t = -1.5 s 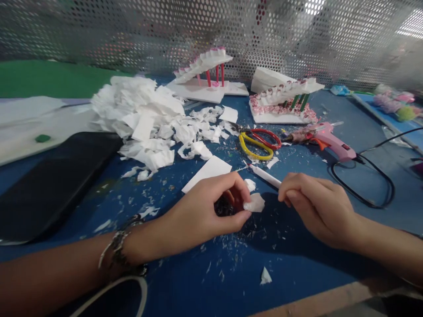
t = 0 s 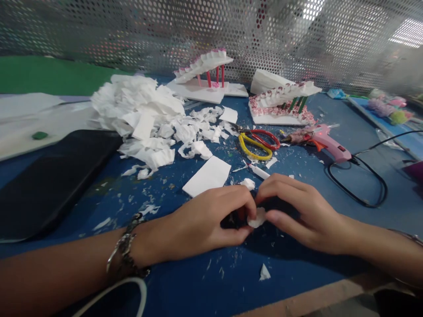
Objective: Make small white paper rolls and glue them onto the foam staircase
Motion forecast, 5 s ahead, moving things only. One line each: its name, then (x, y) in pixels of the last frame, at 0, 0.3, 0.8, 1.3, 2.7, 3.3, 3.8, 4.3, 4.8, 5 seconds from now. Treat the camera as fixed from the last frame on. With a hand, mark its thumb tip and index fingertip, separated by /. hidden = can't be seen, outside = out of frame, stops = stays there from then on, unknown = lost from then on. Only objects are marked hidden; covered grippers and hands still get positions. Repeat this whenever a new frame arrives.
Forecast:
small folded white paper piece: (257, 217) (258, 217) (252, 212) (256, 212) (261, 207) (260, 204) (260, 200) (262, 199) (264, 193) (268, 188)
left hand: (248, 226)/(250, 222) (246, 225)/(251, 218) (252, 220)/(254, 207) (251, 220)/(253, 207) (256, 216)/(250, 209) (248, 186)/(246, 194) (244, 187)/(246, 196) (240, 171)/(232, 192) (240, 180)/(218, 212) (243, 181)/(231, 202)
right hand: (265, 215)/(259, 210) (260, 226)/(260, 216) (259, 219)/(260, 217) (261, 221)/(259, 217) (262, 220)/(255, 203) (265, 209)/(260, 207) (263, 206)/(261, 201) (265, 205)/(262, 200) (269, 198)/(265, 194) (273, 192)/(271, 187)

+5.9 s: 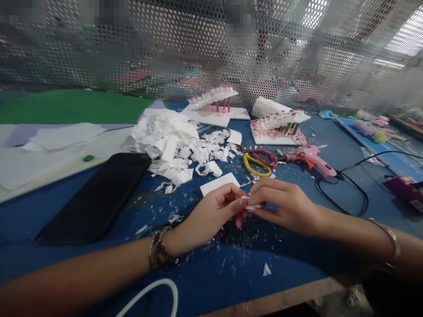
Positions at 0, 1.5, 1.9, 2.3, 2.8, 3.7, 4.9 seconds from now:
small folded white paper piece: (251, 205) (235, 162) (225, 149) (228, 155) (231, 159) (229, 156) (231, 169)
scissors with red and yellow handles: (256, 159) (281, 174) (270, 178) (260, 183) (260, 189) (256, 183) (264, 164)
left hand: (251, 199)/(245, 204) (229, 167)/(231, 169) (221, 153)/(220, 159) (223, 160)/(219, 166) (226, 166)/(226, 171) (227, 162)/(221, 164) (231, 170)/(229, 173)
right hand: (254, 213)/(250, 212) (267, 193)/(273, 174) (254, 207)/(266, 176) (246, 212)/(257, 178) (243, 209)/(259, 192) (245, 211)/(261, 192) (258, 174)/(273, 177)

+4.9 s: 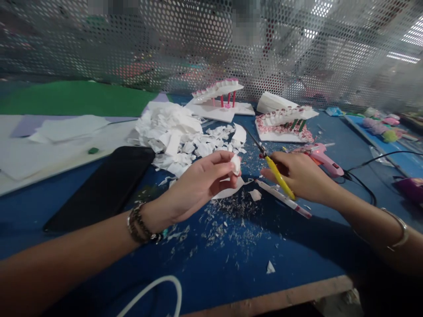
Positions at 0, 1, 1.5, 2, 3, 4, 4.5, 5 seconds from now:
small folded white paper piece: (236, 165) (239, 207) (239, 207) (241, 208) (241, 212) stops
scissors with red and yellow handles: (270, 161) (243, 145) stops
white and pink marker pen: (284, 199) (284, 199) (284, 199) (285, 199) (311, 208) (292, 212) stops
left hand: (236, 166)/(235, 169) (242, 218)/(237, 205) (238, 212)/(247, 210) (236, 215)/(249, 201) (240, 221)/(246, 211) (241, 215)/(238, 217) stops
right hand: (263, 171)/(279, 174) (250, 157)/(248, 152) (263, 186)/(259, 187) (278, 184)/(266, 193) (282, 207)/(277, 199) (267, 215)/(266, 215) stops

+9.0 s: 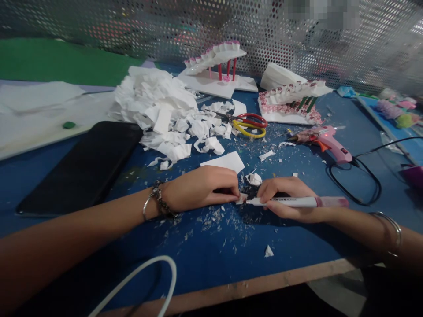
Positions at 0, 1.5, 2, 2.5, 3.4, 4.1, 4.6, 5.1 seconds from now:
white and pink marker pen: (297, 202) (299, 203) (295, 209) (296, 210) (302, 201) (310, 196) (303, 197) (299, 197)
left hand: (237, 198)/(235, 202) (238, 197)/(233, 202) (237, 196)/(235, 201) (238, 197)/(235, 201) (236, 195)/(245, 197) (237, 198)/(245, 203) (242, 207)/(243, 193) (238, 198)/(237, 199)
right hand: (268, 205)/(266, 206) (267, 204)/(267, 207) (267, 210)/(265, 212) (267, 211)/(265, 212) (272, 202)/(272, 204) (281, 195)/(276, 197) (272, 199)/(268, 197) (269, 199)/(267, 200)

